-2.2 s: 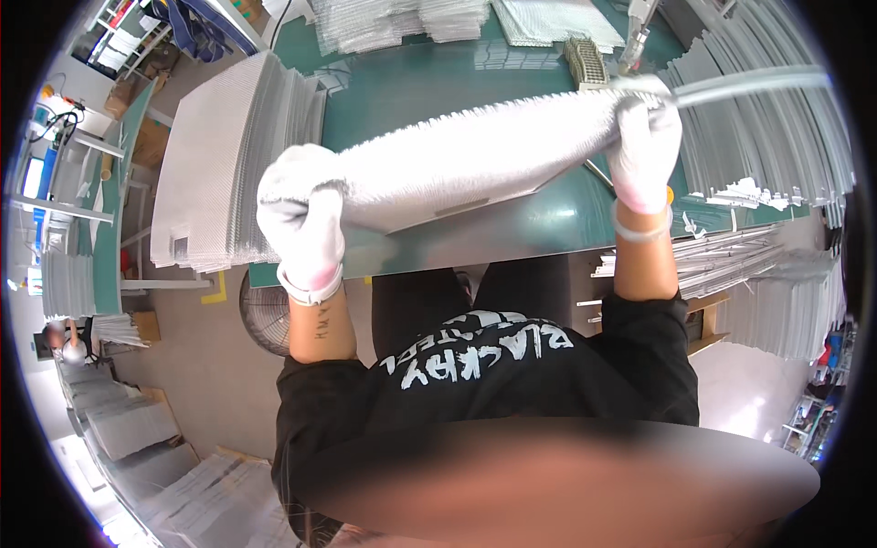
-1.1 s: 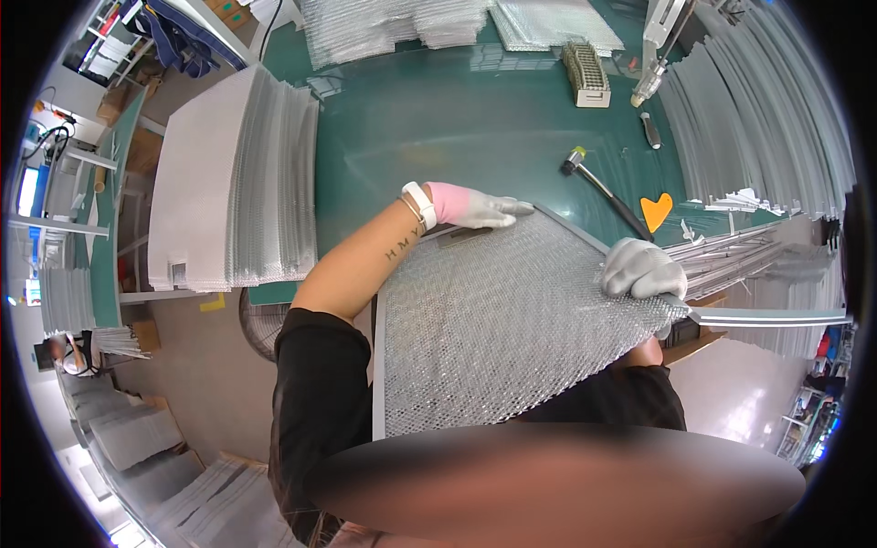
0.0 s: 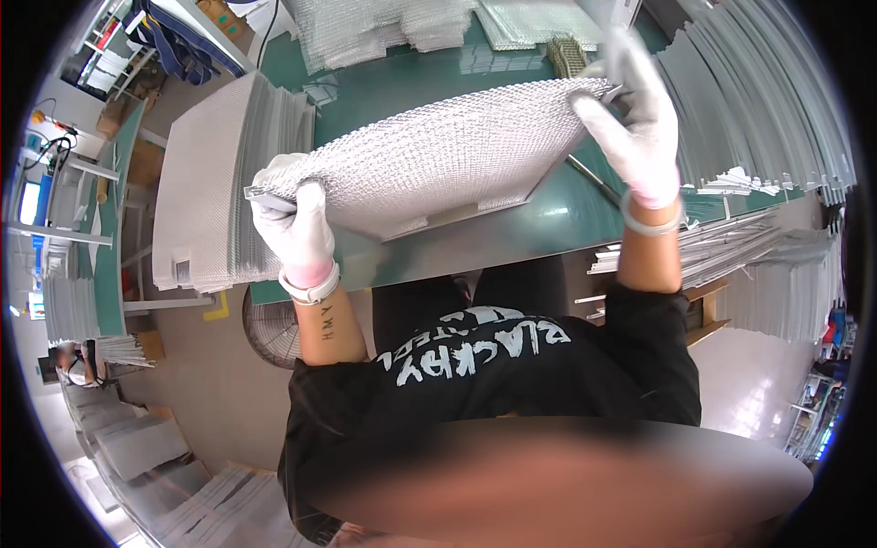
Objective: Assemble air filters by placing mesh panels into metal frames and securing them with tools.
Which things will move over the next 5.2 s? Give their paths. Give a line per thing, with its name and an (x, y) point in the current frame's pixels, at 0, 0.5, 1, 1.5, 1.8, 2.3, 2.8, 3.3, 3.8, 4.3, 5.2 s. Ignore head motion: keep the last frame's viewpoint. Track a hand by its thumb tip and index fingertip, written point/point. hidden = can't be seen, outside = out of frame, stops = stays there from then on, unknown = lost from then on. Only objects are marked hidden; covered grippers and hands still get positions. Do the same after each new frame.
metal-framed mesh filter: (438, 164) (435, 172) (448, 180) (417, 219) (401, 217) (394, 198) (386, 203) (403, 162) (403, 165) (453, 150) (458, 148)
black-handled mallet: (598, 184) (598, 184) (598, 184) (598, 184) (598, 184) (598, 184) (598, 184) (598, 184) (627, 177) (770, 167) (657, 191)
left hand: (317, 180)/(296, 167) (318, 180)/(306, 180) (325, 187)/(311, 178) (342, 179)/(321, 169) (326, 172)/(259, 159) (320, 142)/(284, 131) (301, 145)/(271, 131) (288, 134)/(259, 115) (589, 167)/(603, 156) (599, 145)/(601, 88) (599, 152)/(606, 92)
right hand: (575, 105)/(601, 31) (611, 119)/(548, 64) (601, 130)/(538, 87) (505, 152)/(457, 134) (487, 134)/(385, 127) (463, 123)/(360, 101) (429, 122)/(350, 109) (569, 63)/(546, 21) (637, 205)/(636, 199) (762, 223)/(764, 170) (660, 230)/(655, 181)

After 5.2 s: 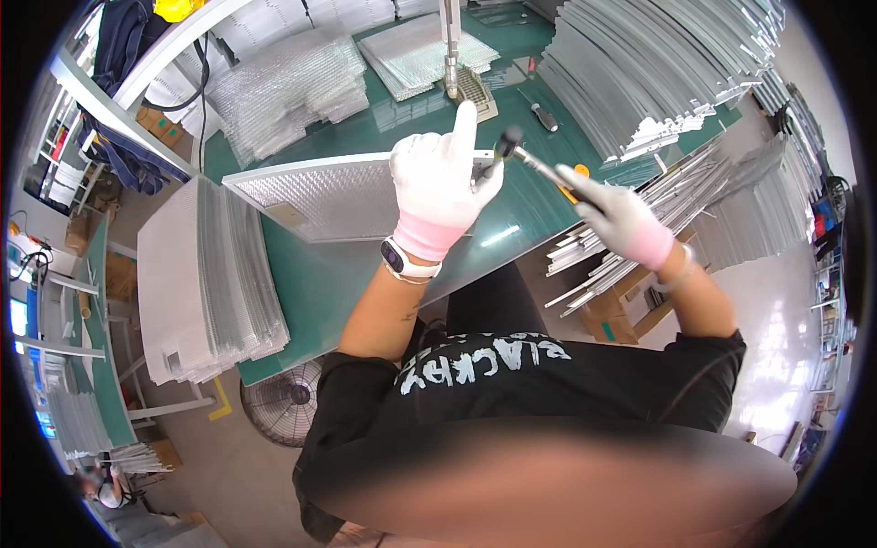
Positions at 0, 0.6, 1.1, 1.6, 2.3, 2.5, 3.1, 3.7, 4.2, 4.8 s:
metal-framed mesh filter: (359, 200) (357, 195) (356, 184) (346, 189) (352, 200) (362, 200) (391, 300) (406, 326) stops
black-handled mallet: (551, 174) (525, 199) stops
orange power screwdriver with screw feeder: (451, 21) (439, 4) (427, 0) (418, 8) (440, 56) (483, 11) (467, 54) (422, 105) (402, 121) (404, 120)
left hand: (493, 161)/(473, 107) (496, 157)/(480, 139) (492, 144)/(486, 139) (494, 155)/(488, 142) (487, 160)/(475, 146) (489, 166)/(482, 154) (400, 357)/(399, 342) (364, 213)/(366, 171) (366, 234)/(338, 196) (352, 222)/(364, 169)
right hand: (584, 209)/(562, 166) outside outside outside outside outside outside (475, 33)/(454, 37) (457, 60)/(432, 45) (470, 44)/(446, 30)

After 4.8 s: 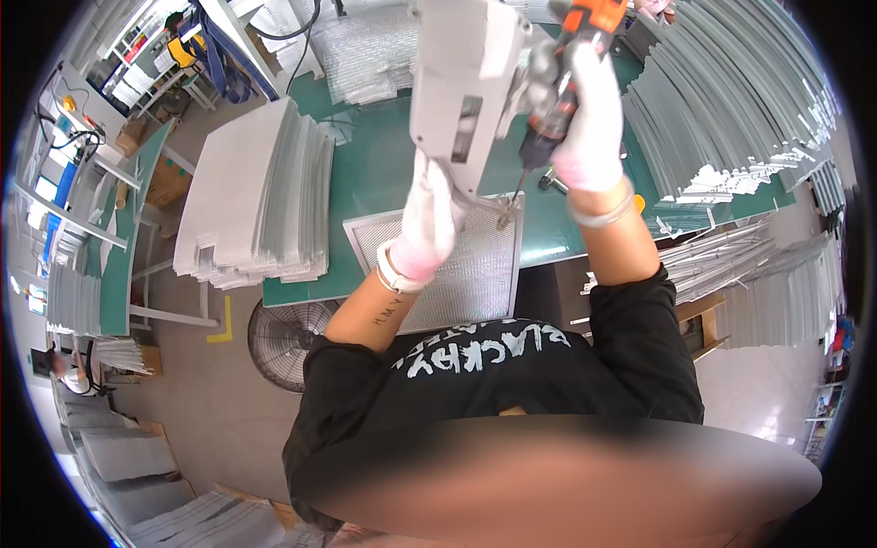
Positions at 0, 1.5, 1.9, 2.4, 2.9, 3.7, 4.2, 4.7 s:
metal-framed mesh filter: (452, 274) (452, 274) (455, 274) (480, 287) (493, 288) (476, 284) (444, 195) (457, 195)
orange power screwdriver with screw feeder: (521, 82) (541, 76) (542, 73) (444, 115) (450, 139) (500, 87) (549, 21) outside
left hand: (443, 160)/(465, 121) (465, 153)/(467, 118) (436, 227)/(425, 218) (460, 276)/(447, 262) (471, 279)/(473, 254) (460, 267)/(448, 254) (424, 96)/(404, 95) (434, 86)/(414, 85)
right hand: (583, 43)/(564, 30) (623, 39)/(592, 36) (631, 3)/outside (526, 44)/(490, 33) (508, 128)/(472, 91) (582, 16)/(548, 13) unknown

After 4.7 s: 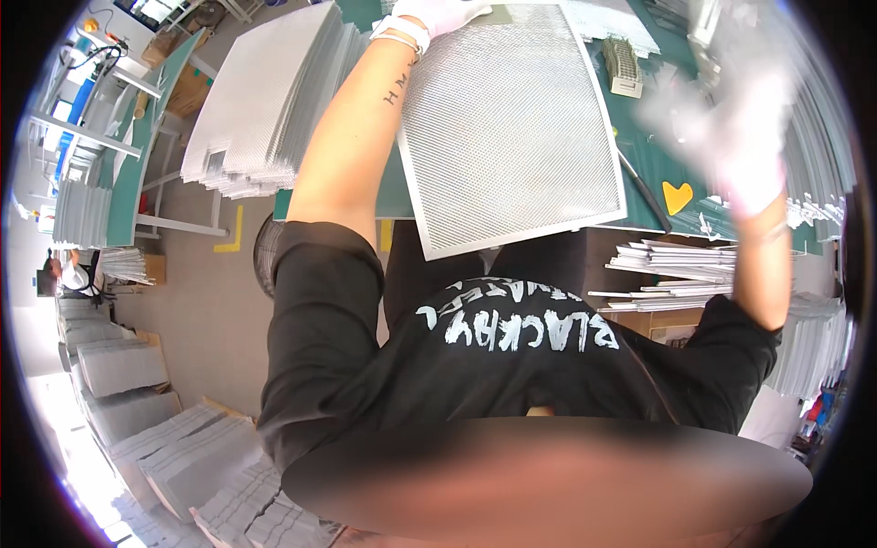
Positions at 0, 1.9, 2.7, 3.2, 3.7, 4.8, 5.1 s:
metal-framed mesh filter: (510, 130) (444, 64) (589, 191) hidden hidden hidden hidden
black-handled mallet: (639, 184) (635, 133) (631, 157) stops
fine notched mesh sheet: hidden (255, 65) (255, 65) (259, 70) (202, 65) (150, 71) (461, 40)
left hand: (505, 11)/(481, 7) (582, 112)/(574, 74) (286, 120)/(252, 89) (277, 131)/(241, 119) (181, 123)/(177, 117) (123, 205)/(125, 180) (395, 240)/(350, 172)
right hand: (686, 88)/(707, 44) (652, 160)/(649, 170) (687, 253)/(686, 238) unknown

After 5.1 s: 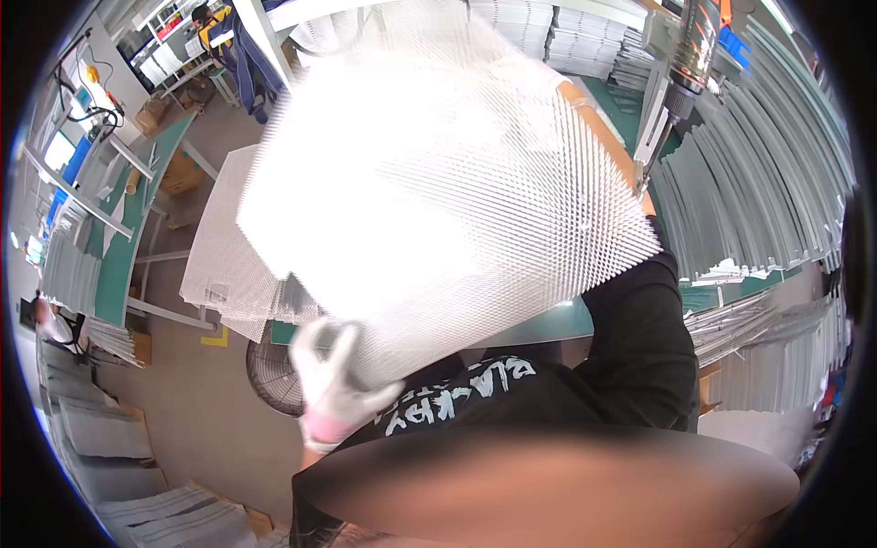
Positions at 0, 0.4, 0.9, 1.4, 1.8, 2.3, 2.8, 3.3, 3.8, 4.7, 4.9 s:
fine notched mesh sheet: (438, 205) (466, 255) (483, 252) (483, 252) (483, 252) hidden hidden hidden hidden hidden hidden
corrugated notched mesh sheet: (429, 78) (431, 71) (443, 97) (465, 204) (485, 242) (483, 250) (483, 247) (486, 243) (496, 250) stops
shiny notched mesh sheet: (561, 112) (561, 112) (561, 112) (561, 112) (561, 112) (561, 112) (561, 112) (561, 112) (562, 108) (554, 93) (567, 102)
left hand: (394, 386)/(349, 335) (486, 358)/(476, 325) (339, 154)/(382, 145) (398, 257)/(392, 225) (434, 292)/(411, 264) (431, 296)/(412, 265) (429, 295)/(408, 262) (430, 295)/(408, 262) (435, 311)/(430, 270) (466, 295)/(458, 251) (476, 298)/(472, 254)
right hand: (478, 72)/(475, 70) (492, 55)/(485, 43) (508, 146)/(504, 126) (536, 243)/(557, 194) (534, 290)/(552, 256) (525, 299)/(544, 266) (524, 302)/(542, 268) (525, 300)/(543, 267) (540, 134)/(562, 129) (571, 97)/(593, 93) (599, 86)/(619, 86)

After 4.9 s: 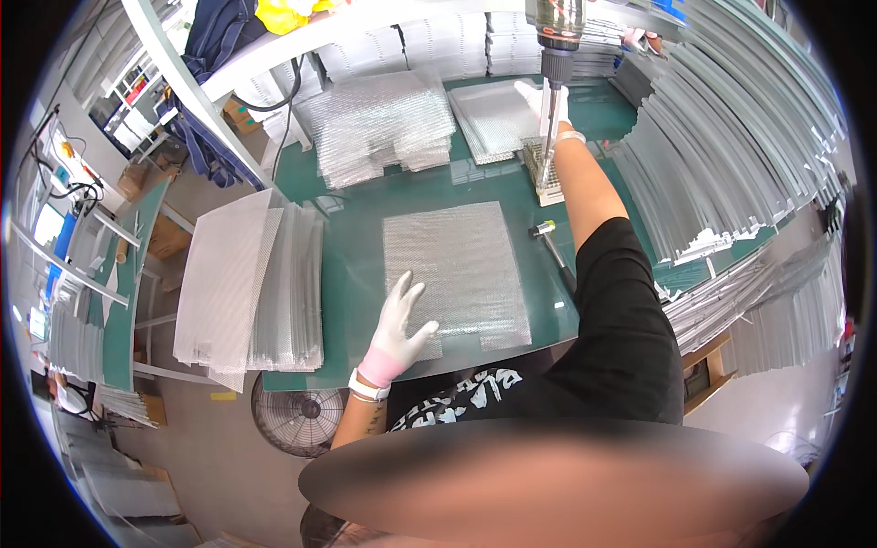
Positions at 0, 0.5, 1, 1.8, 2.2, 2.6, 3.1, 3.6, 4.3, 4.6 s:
shiny notched mesh sheet: (493, 110) (446, 160) (432, 267) (438, 280) (445, 302) (443, 302) (445, 308) (443, 314) (437, 316) (436, 315)
gray plastic latch: hidden hidden hidden hidden hidden (553, 189) (469, 388) stops
left hand: (434, 327)/(421, 286) (448, 283)/(440, 250) (406, 330)/(370, 297) (421, 337)/(387, 302) (421, 355)/(410, 315) (452, 402)/(457, 402) (436, 383)/(449, 380) (441, 391)/(455, 385) (444, 395)/(455, 387) (446, 396)/(455, 385)
right hand: (521, 84)/(542, 77) (487, 288)/(528, 224) (516, 314)/(528, 262) (507, 324)/(513, 298) (536, 196)/(532, 178) (558, 196)/(555, 186) (470, 386)/(467, 389) (472, 382)/(470, 378) (472, 387)/(470, 385) (473, 391)/(472, 388)

